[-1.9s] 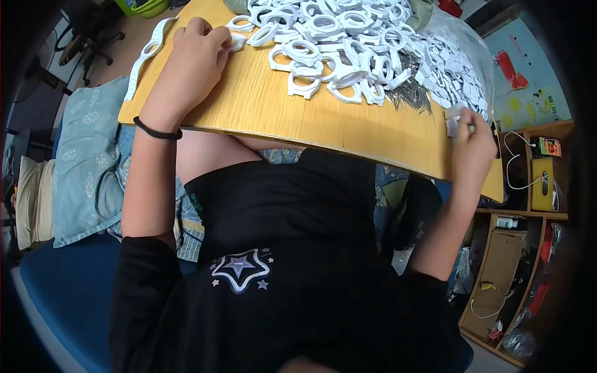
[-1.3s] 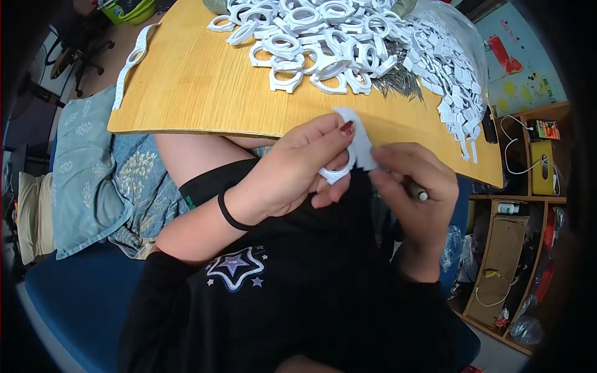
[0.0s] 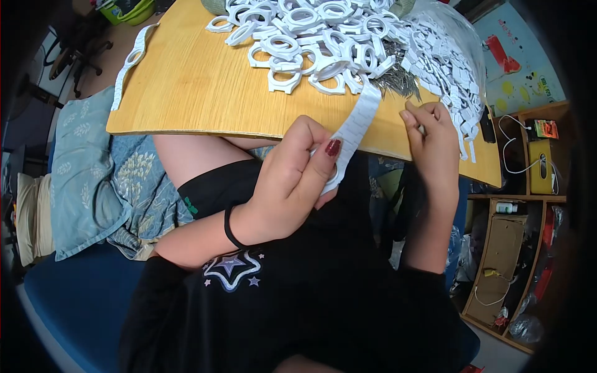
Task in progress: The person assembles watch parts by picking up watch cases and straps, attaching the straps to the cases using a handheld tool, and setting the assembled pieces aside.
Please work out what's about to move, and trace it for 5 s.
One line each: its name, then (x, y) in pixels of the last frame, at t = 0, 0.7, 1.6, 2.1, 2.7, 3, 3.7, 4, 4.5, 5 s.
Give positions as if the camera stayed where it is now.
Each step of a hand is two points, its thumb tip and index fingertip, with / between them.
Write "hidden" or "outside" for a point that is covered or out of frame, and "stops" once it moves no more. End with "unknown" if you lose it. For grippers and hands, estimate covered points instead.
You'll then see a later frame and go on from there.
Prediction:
small metal hand tool: (421, 130) (408, 174) (412, 183) (409, 190) (411, 187) (410, 190) (412, 169) (393, 160) (470, 126) (453, 144)
white watch case: (330, 175) (334, 170) (333, 170) (335, 170) (340, 168) (340, 171) (345, 167) (345, 166) (326, 173) (351, 197)
white watch strap: (357, 119) (353, 115) (354, 116) (366, 118) (379, 130) (374, 118) (369, 127) (370, 127) (347, 167) hidden
white watch strap: hidden hidden hidden hidden hidden hidden hidden hidden (449, 117) (382, 218)
thin metal pin: hidden (370, 152) (359, 153) (358, 159) hidden hidden hidden hidden hidden hidden
left hand: (334, 147)/(329, 157) (334, 139)/(343, 151) (333, 136)/(346, 151) (340, 151)/(350, 152) (346, 160)/(350, 156) (347, 156)/(351, 156) (350, 142)/(351, 155) (349, 144)/(347, 158) (347, 174)/(353, 150) (362, 212)/(383, 199)
right hand: (406, 115)/(412, 110) (378, 156)/(387, 144) (364, 161)/(364, 150) (363, 170)/(366, 156) (359, 171)/(372, 158) (363, 170)/(373, 171) (514, 187)/(478, 216) (494, 156)/(455, 196) (441, 117)/(457, 114) (391, 217)/(393, 203)

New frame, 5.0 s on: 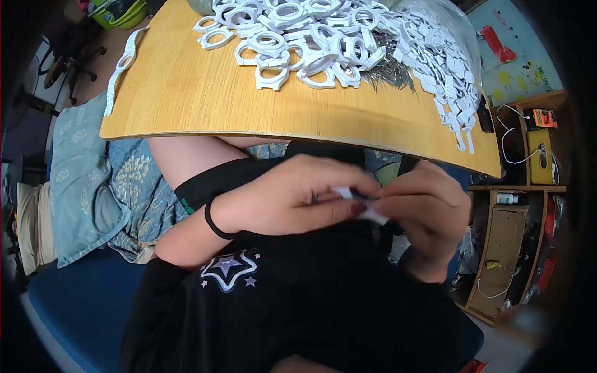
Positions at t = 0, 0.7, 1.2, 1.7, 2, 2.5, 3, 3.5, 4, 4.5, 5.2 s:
small metal hand tool: (448, 135) (400, 179) (405, 175) (433, 117) (424, 165) (392, 180) (403, 173) (403, 177) (394, 179) (395, 175) (381, 173)
white watch case: (341, 193) (330, 168) (333, 161) (323, 166) (329, 165) (327, 161) (327, 166) (326, 163) (326, 160) (329, 162) (329, 176)
white watch strap: hidden hidden (323, 197) (309, 200) (305, 209) (297, 210) (290, 211) (293, 211) (300, 208) (307, 205) (290, 217)
white watch strap: (374, 214) (360, 153) (377, 122) (351, 115) (353, 108) (350, 109) (349, 113) (353, 111) (359, 114) (357, 109) (355, 127)
left hand: (353, 208)/(375, 193) (338, 167)/(340, 159) (334, 154)/(342, 142) (328, 147)/(333, 149) (331, 146)/(343, 142) (330, 145)/(343, 137) (327, 142)/(346, 140) (328, 143)/(344, 143) (328, 149)/(335, 144) (333, 153)/(342, 147) (331, 142)/(337, 168)
right hand: (385, 213)/(385, 198) (348, 187)/(356, 159) (354, 155)/(360, 147) (419, 105)/(426, 98) (405, 155)/(414, 143) (357, 161)/(366, 156) (361, 155)/(362, 143) (354, 163)/(355, 151) (349, 162)/(353, 143) (353, 158)/(364, 157) (451, 164)/(433, 170)

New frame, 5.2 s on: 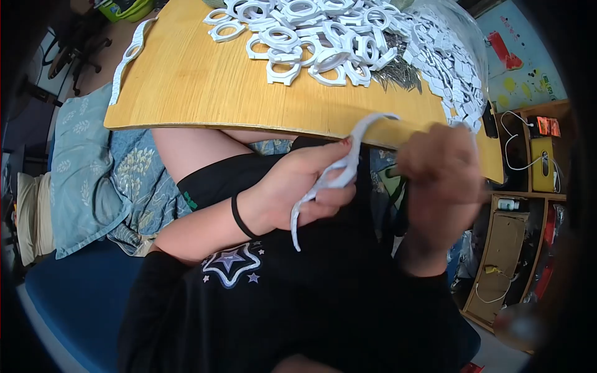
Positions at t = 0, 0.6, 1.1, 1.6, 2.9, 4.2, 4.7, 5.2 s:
small metal hand tool: (394, 172) (382, 150) (476, 174) hidden (405, 180) (422, 145) (419, 154) (414, 166)
white watch case: (339, 173) (338, 158) (148, 25) hidden hidden hidden hidden hidden
white watch case: (227, 32) (227, 32) (227, 32) (223, 40) (343, 174) (330, 168) (332, 167) (329, 163)
white watch strap: hidden hidden hidden (471, 130) (377, 131) (356, 120) (356, 111) (353, 109)
left hand: (341, 139)/(348, 166) (343, 124)/(338, 152) (172, 40)/(179, 11) (229, 50)/(214, 45) (349, 156)/(347, 161) (332, 141)/(336, 147) (333, 135)/(347, 140) (331, 128)/(339, 147)
right hand: (463, 165)/(443, 171) (503, 143)/(461, 189) (518, 149)/(504, 163) (478, 139)/(479, 148) (363, 161)/(373, 165) (399, 133)/(405, 118) (379, 154)/(389, 135) (371, 152)/(368, 137)

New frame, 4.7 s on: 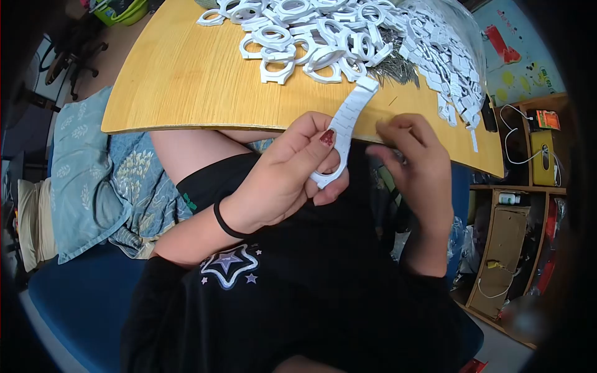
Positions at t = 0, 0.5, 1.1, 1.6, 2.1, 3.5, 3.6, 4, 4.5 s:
small metal hand tool: (417, 150) (411, 162) (411, 174) (412, 178) (407, 157) (407, 187) (428, 175) (410, 178) (427, 144)
white watch case: (328, 165) (325, 161) (331, 164) (335, 165) (351, 159) (325, 150) (339, 160) (347, 175) (342, 178)
white watch strap: (352, 108) (348, 106) (357, 108) (369, 109) (346, 128) (284, 225) (301, 217) (304, 218) (309, 220)
white watch strap: hidden hidden hidden hidden hidden (361, 153) (392, 134) (383, 128) (373, 129)
thin metal pin: hidden (357, 140) (358, 145) (361, 155) hidden hidden hidden hidden hidden
left hand: (329, 133)/(343, 137) (326, 126)/(335, 145) (331, 135)/(349, 140) (341, 147)/(352, 143) (353, 134)/(357, 147) (346, 157)/(349, 154) (346, 151)/(350, 148) (350, 162)/(356, 158) (345, 154)/(345, 161)
right hand: (377, 150)/(386, 132) (367, 149)/(364, 134) (360, 160)/(360, 149) (362, 166)/(369, 160) (524, 174)/(477, 198) (355, 187)/(373, 178) (375, 160)/(391, 164) (363, 158)/(377, 165) (386, 137)/(396, 126)

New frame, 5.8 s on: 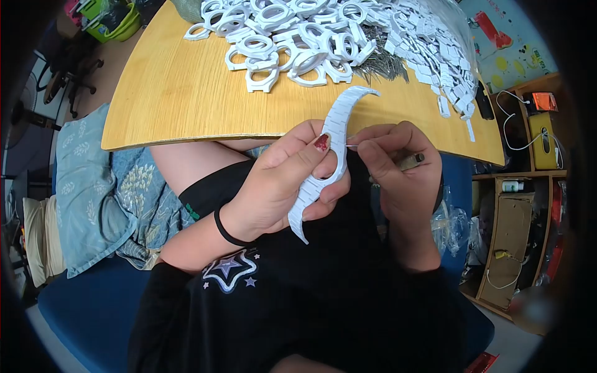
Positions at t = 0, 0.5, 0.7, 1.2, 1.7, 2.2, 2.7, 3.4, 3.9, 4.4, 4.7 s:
small metal hand tool: (410, 161) (406, 163) (426, 169) (456, 161) (488, 160) (502, 193) (427, 147) (419, 155) (421, 163) (402, 168) (401, 168)
white watch case: (326, 164) (324, 162) (322, 161) (133, 328) (136, 254) (118, 203) (335, 152) (338, 160) (338, 162) stops
white watch strap: (299, 211) (299, 209) (300, 208) (244, 271) (281, 222) (249, 219) (307, 201) (306, 207) (306, 210) (314, 205) (312, 214)
white watch strap: (343, 108) (339, 105) (336, 102) (305, 118) (226, 169) (82, 298) (314, 132) (316, 140) (316, 142) (326, 154) (333, 165)
thin metal pin: (352, 145) (349, 143) (371, 141) hidden hidden hidden (372, 131) (360, 142) stops
left hand: (322, 136)/(344, 139) (318, 127)/(339, 139) (317, 136)/(335, 131) (40, 307)/(39, 247) (45, 241)/(67, 161) (37, 203)/(75, 129) (329, 124)/(346, 130) (333, 132)/(341, 146) (333, 129)/(339, 152) (340, 150)/(346, 135) (349, 157)/(347, 144)
right hand: (362, 152)/(373, 150) (359, 151)/(370, 152) (385, 146)/(401, 135) (506, 193)/(569, 165) (534, 210)/(534, 193) (483, 140)/(488, 122) (389, 133)/(390, 126) (369, 142)/(382, 142) (371, 146)/(389, 153) (356, 149)/(371, 160) (357, 153)/(370, 165)

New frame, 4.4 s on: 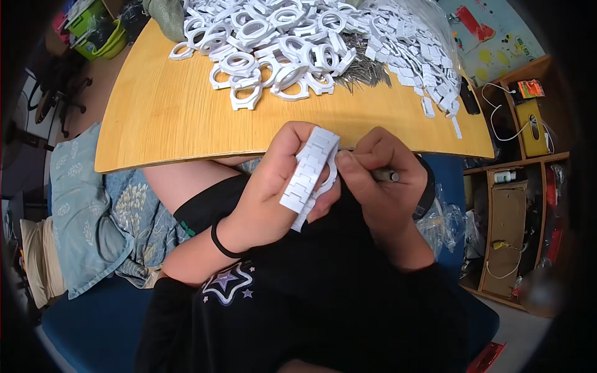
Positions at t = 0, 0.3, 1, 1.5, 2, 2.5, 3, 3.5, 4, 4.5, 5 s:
small metal hand tool: (385, 175) (385, 175) (394, 177) (435, 148) (346, 150) (418, 139) (405, 148) (392, 156) (376, 182) (369, 184) (372, 172)
white watch case: (324, 176) (325, 176) (319, 173) (328, 190) (324, 170) (159, 107) hidden hidden hidden hidden hidden
white watch strap: (301, 218) (300, 226) (298, 217) (294, 236) (300, 219) hidden hidden hidden hidden hidden hidden
white watch strap: (310, 169) (317, 178) (304, 163) (310, 161) (332, 133) (193, 101) hidden hidden hidden hidden hidden
white watch case: hidden hidden hidden hidden hidden hidden (208, 47) (313, 147) (303, 149) (294, 151) (282, 153)
white watch strap: (427, 107) (427, 107) (427, 107) (427, 107) (427, 107) (427, 107) (428, 104) (353, 140) (335, 169) (333, 163) (325, 153)
left hand: (322, 163)/(328, 149) (331, 170)/(330, 156) (317, 156)/(322, 144) (330, 159)/(327, 187) (327, 143)/(321, 166) (160, 111)/(159, 93) (212, 72)/(206, 46) (334, 156)/(335, 129) (323, 147)/(322, 156) (326, 155)/(329, 132) (318, 153)/(316, 148)
right hand: (339, 160)/(354, 170) (340, 164)/(354, 175) (351, 162)/(356, 157) (430, 159)/(424, 155) (422, 112)/(394, 157) (490, 113)/(471, 138) (428, 108)/(442, 107) (361, 141)/(358, 144) (346, 191)/(344, 179) (337, 194)/(338, 174) (336, 176)/(343, 169)

